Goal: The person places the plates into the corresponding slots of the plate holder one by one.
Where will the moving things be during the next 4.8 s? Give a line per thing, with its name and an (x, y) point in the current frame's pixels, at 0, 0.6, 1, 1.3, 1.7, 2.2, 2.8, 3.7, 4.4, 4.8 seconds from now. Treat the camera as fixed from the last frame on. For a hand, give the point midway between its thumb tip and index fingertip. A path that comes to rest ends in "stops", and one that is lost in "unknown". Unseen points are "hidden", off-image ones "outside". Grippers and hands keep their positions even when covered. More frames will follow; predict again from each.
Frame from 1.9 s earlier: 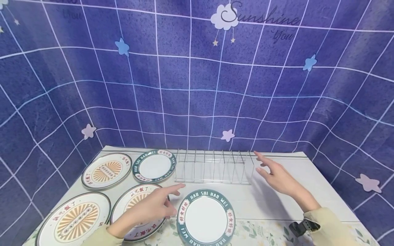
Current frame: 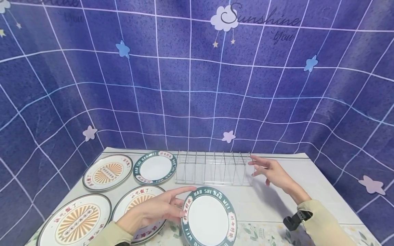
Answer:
green-rimmed white plate: (209, 219) (209, 217) (197, 195) (175, 166) (166, 151) (168, 149) (174, 152) (179, 157) stops
left hand: (186, 201) (186, 199) (171, 184) (150, 162) (145, 151) (151, 150) (160, 150) (169, 153) (171, 153) (172, 151)

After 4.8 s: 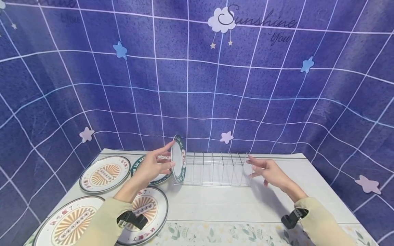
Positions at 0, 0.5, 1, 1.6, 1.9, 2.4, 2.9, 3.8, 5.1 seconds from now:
white plate with orange sunburst: (142, 212) (142, 212) (142, 212) (142, 212) (140, 215) (155, 219) (156, 219) (161, 222) (171, 209)
left hand: (170, 152) (170, 153) (158, 164) (124, 193) (127, 198) (139, 195) (139, 200) (143, 200) (151, 194)

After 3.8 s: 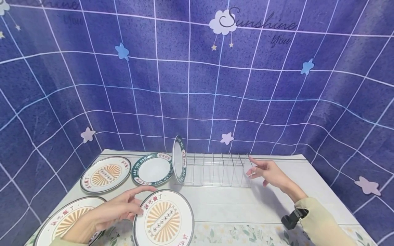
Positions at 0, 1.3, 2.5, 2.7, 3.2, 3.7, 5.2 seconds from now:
white plate with orange sunburst: (164, 221) (174, 208) (179, 176) (181, 174) (184, 167) (187, 165) (189, 161)
left hand: (144, 200) (152, 195) (166, 175) (169, 172) (176, 165) (180, 164) (182, 157)

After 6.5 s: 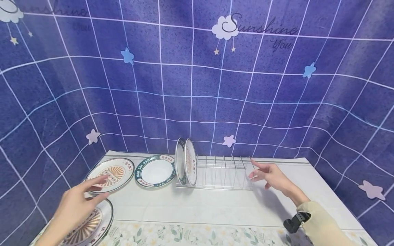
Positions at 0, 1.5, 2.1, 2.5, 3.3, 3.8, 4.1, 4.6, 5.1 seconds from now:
white plate with orange sunburst: (85, 224) (97, 224) (143, 222) (160, 221) (167, 220) (168, 220) (168, 219) (170, 218) (175, 214)
left hand: (105, 184) (72, 214) (118, 211) (139, 208) (144, 206) (145, 206) (144, 207) (146, 202) (150, 200)

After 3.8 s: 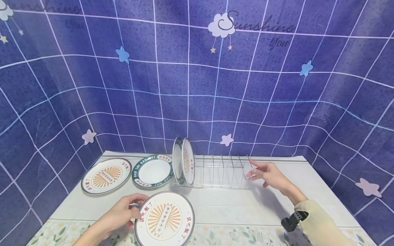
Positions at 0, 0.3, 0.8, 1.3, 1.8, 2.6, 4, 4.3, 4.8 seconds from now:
white plate with orange sunburst: (164, 221) (165, 220) (167, 219) (172, 215) (176, 206) (185, 182) (199, 186) (199, 187) (189, 174)
left hand: (142, 207) (141, 207) (143, 203) (146, 200) (148, 197) (164, 182) (171, 179) (172, 180) (169, 174)

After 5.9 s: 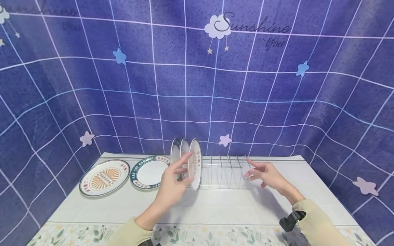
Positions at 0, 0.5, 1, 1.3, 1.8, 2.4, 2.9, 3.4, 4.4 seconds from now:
left hand: (188, 166) (193, 167) (190, 164) (190, 163) (190, 162) (191, 162) (191, 166) (142, 173) (131, 177)

